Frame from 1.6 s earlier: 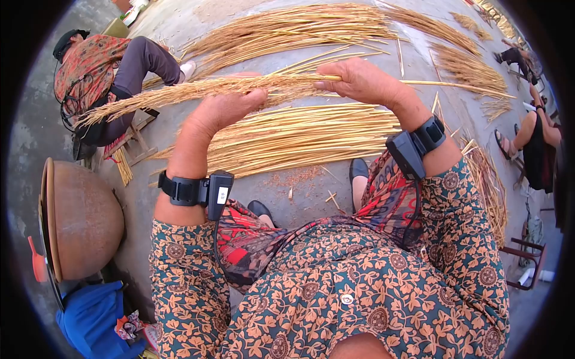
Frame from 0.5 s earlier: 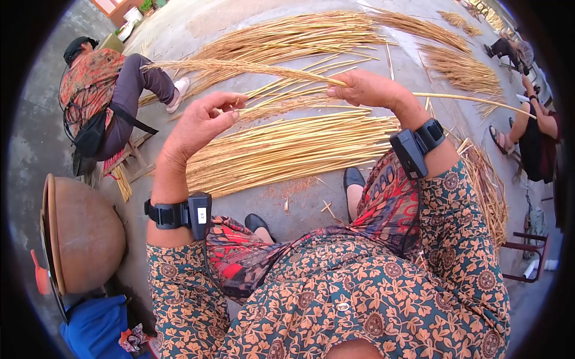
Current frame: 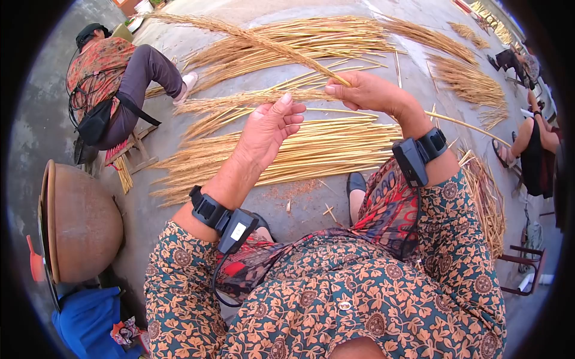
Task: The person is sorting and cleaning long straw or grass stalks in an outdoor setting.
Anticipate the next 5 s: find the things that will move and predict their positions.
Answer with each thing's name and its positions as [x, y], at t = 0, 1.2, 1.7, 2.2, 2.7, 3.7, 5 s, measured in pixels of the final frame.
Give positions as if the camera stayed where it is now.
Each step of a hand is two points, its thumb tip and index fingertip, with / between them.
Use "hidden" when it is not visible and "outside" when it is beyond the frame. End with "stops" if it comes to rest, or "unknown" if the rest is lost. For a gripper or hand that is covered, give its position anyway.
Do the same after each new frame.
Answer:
pair of long straw stalks with seed heads: [292, 55] [289, 56] [281, 65] [270, 93] [271, 93] [280, 95] [290, 94]
left hand: [286, 95]/[294, 102] [256, 74]/[250, 76] [261, 89]/[257, 85] [275, 104]/[263, 108] [293, 102]/[285, 103] [272, 110]/[271, 116] [258, 96]/[254, 84]
right hand: [326, 89]/[338, 98] [312, 90]/[321, 96] [309, 93]/[318, 97] [305, 104]/[312, 100] [301, 102]/[310, 103] [305, 105]/[307, 97] [315, 97]/[330, 113]

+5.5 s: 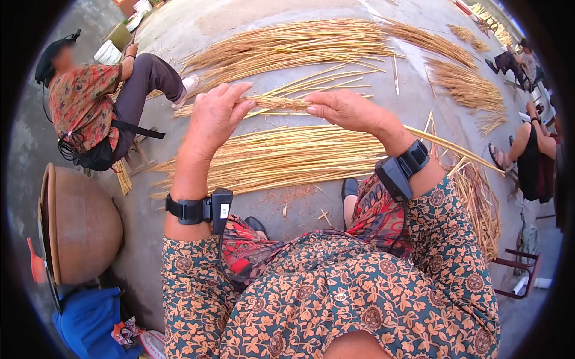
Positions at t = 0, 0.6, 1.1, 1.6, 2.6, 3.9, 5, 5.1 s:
pair of long straw stalks with seed heads: [296, 104] [331, 148] [326, 124] [257, 89] [174, 136] [172, 140] [225, 128] [223, 129]
left hand: [250, 101]/[247, 88] [300, 132]/[304, 127] [330, 143]/[333, 141] [278, 95]/[290, 92] [187, 112]/[201, 97] [163, 120]/[181, 95] [253, 101]/[268, 80] [253, 101]/[268, 79]
right hand: [310, 110]/[305, 105] [316, 156]/[318, 152] [326, 131]/[319, 121] [313, 107]/[298, 109] [286, 141]/[281, 123] [308, 113]/[313, 107] [292, 124]/[292, 116] [291, 126]/[290, 116]

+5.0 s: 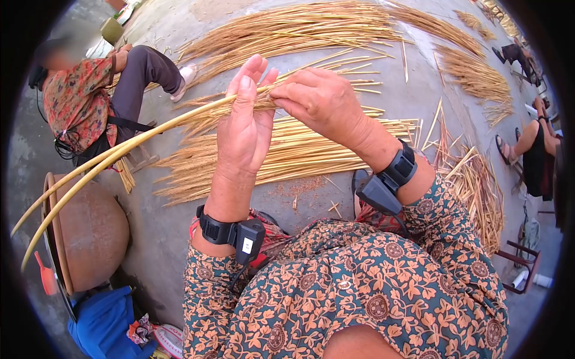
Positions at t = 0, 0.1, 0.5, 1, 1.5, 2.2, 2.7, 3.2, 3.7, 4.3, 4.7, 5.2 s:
pair of long straw stalks with seed heads: [211, 107] [210, 108] [211, 111] [210, 111] [211, 116] [215, 112] [214, 115] [186, 106] [209, 108] [184, 110] [173, 110] [167, 113]
left hand: [242, 78]/[258, 59] [242, 77]/[258, 59] [253, 79]/[267, 61] [262, 80]/[277, 80] [256, 82]/[282, 87] [261, 78]/[281, 81] [259, 83]/[277, 86] [201, 73]/[233, 74] [241, 74]/[266, 79] [192, 78]/[221, 78] [161, 87]/[190, 89] [156, 90]/[184, 92]
right hand: [281, 105]/[281, 96] [280, 106]/[279, 96] [280, 109]/[279, 100] [283, 100]/[287, 96] [294, 98]/[292, 93] [284, 106]/[285, 96] [294, 93]/[289, 90] [309, 73]/[307, 63] [274, 100]/[277, 94] [313, 66]/[321, 68] [330, 62]/[333, 59] [314, 82]/[313, 75]

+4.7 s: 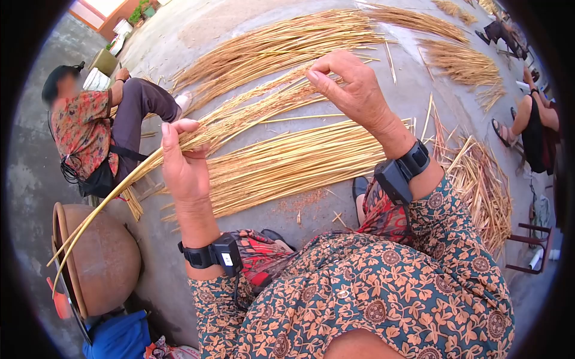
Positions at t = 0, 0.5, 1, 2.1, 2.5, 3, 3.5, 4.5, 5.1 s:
pair of long straw stalks with seed heads: [175, 146] [171, 149] [165, 152] [180, 137] [184, 138] [187, 135] [187, 135] [180, 131] [178, 135]
left hand: [162, 126]/[188, 124] [158, 130]/[184, 128] [154, 129]/[181, 129] [190, 124]/[200, 115] [196, 122]/[204, 115] unknown
right hand: [313, 74]/[317, 70] [304, 96]/[303, 90] [315, 79]/[314, 67] [282, 129]/[276, 132] [281, 115]/[273, 105] [277, 116]/[269, 107] [281, 108]/[279, 104] [275, 112]/[271, 102] [283, 107]/[280, 102]

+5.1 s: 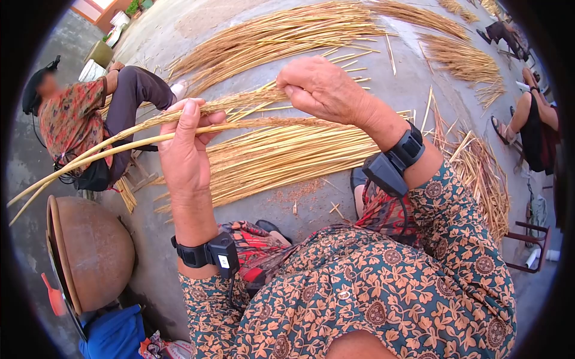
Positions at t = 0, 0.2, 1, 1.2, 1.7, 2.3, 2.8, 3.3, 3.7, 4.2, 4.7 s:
pair of long straw stalks with seed heads: [178, 124] [179, 125] [147, 135] [146, 131] [154, 127] [153, 128] [130, 136] [153, 121] [164, 121] [147, 126] [162, 119]
left hand: [187, 106]/[196, 100] [190, 106]/[199, 101] [138, 120]/[146, 117] [140, 116]/[149, 113] [147, 112]/[158, 108] [146, 110]/[163, 106] [115, 128]/[131, 118] [151, 103]/[168, 100] [164, 103]/[180, 99] [139, 112]/[152, 103] [159, 104]/[175, 90]
right hand: [291, 90]/[288, 85] [296, 88]/[291, 83] [339, 55]/[337, 53] [342, 52]/[339, 46] [298, 79]/[288, 75] [308, 74]/[307, 77] [331, 55]/[341, 59] [287, 88]/[280, 79] [299, 71]/[300, 69] [310, 52]/[312, 47] [297, 94]/[286, 79]

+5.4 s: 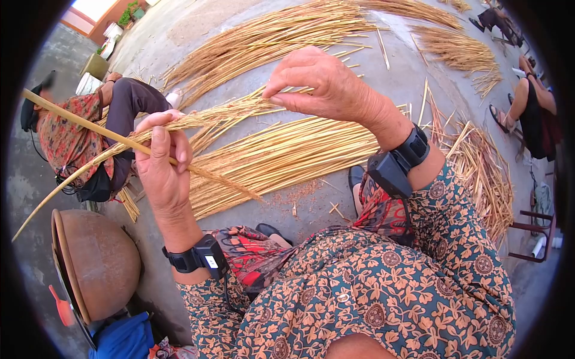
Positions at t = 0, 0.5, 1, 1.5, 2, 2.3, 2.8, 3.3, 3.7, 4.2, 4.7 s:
pair of long straw stalks with seed heads: [157, 142] [162, 140] [163, 141] [134, 149] [156, 129] [158, 127] [163, 124] [168, 121] [174, 118] [161, 121] [179, 113]
left hand: [155, 126]/[167, 113] [165, 126]/[177, 114] [167, 125]/[179, 117] [124, 134]/[138, 126] [146, 113]/[159, 104] [146, 114]/[158, 103] [153, 108]/[166, 103] [161, 105]/[173, 99] [170, 102]/[184, 98] [153, 106]/[167, 102] [178, 97]/[192, 94]
right hand: [276, 100]/[276, 93] [279, 102]/[281, 95] [284, 85]/[285, 80] [327, 49]/[339, 50] [265, 109]/[262, 111] [266, 111]/[266, 125] [265, 114]/[258, 114] [266, 115]/[266, 117] [273, 114]/[272, 114] [295, 49]/[284, 42] [258, 112]/[256, 112]

